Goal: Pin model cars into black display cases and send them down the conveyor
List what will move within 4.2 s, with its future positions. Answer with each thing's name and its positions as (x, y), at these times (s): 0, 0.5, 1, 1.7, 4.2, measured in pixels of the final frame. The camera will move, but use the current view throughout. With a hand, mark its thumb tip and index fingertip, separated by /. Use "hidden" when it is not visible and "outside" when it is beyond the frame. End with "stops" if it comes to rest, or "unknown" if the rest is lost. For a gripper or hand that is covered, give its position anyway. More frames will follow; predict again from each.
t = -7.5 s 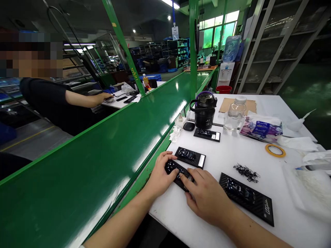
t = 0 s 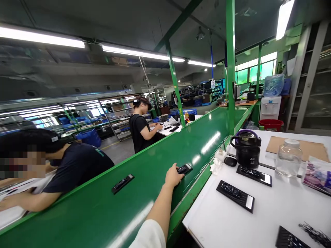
black display base with model car: (184, 169) (186, 155) (279, 170) (294, 185) (269, 174)
left hand: (179, 167)/(177, 165) (183, 152)/(190, 153) (281, 188)/(269, 154) (291, 202)/(278, 163) (265, 185)/(257, 159)

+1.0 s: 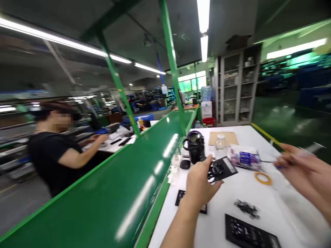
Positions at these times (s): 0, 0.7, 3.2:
black display base with model car: (220, 169) (229, 183) (214, 176)
left hand: (225, 185)/(212, 155) (232, 194)/(219, 162) (214, 188)/(205, 162)

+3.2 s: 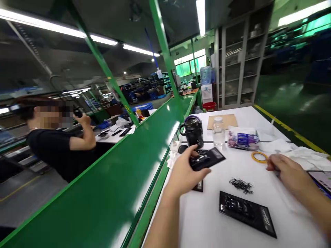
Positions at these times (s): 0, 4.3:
black display base with model car: (207, 159) (183, 191)
left hand: (206, 170)/(198, 147) (245, 191)/(241, 175)
right hand: (270, 153)/(268, 164) (248, 185)/(250, 191)

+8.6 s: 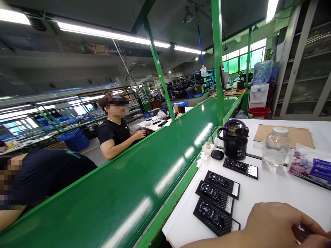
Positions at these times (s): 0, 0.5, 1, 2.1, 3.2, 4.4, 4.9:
black display base with model car: hidden (188, 154) (188, 154) (188, 154) (178, 161) outside outside
tiny black plastic part: hidden hidden (279, 205) (198, 199) (202, 225) stops
left hand: outside/(326, 239) outside (271, 204)/(274, 208) (195, 199)/(197, 203) (176, 164)/(166, 156) outside outside

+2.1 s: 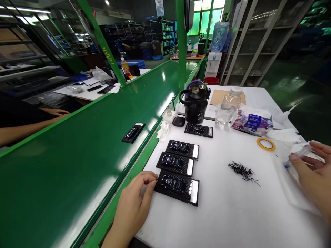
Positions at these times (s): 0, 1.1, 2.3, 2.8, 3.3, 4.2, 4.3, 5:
black display base with model car: (133, 132) (129, 141) outside outside outside outside outside (263, 232)
glue syringe with blue tip: hidden (292, 159) outside outside outside (325, 171) (323, 171) (310, 171)
tiny black plastic part: (157, 180) (163, 204) (163, 204) (163, 204) (163, 204) (163, 204) (163, 204) (192, 210)
left hand: (154, 181)/(157, 183) (128, 145)/(112, 138) (265, 222)/(275, 192) (263, 222)/(270, 190) (263, 222)/(270, 191) (237, 217)/(259, 194) (226, 216)/(253, 201) (163, 205)/(163, 204)

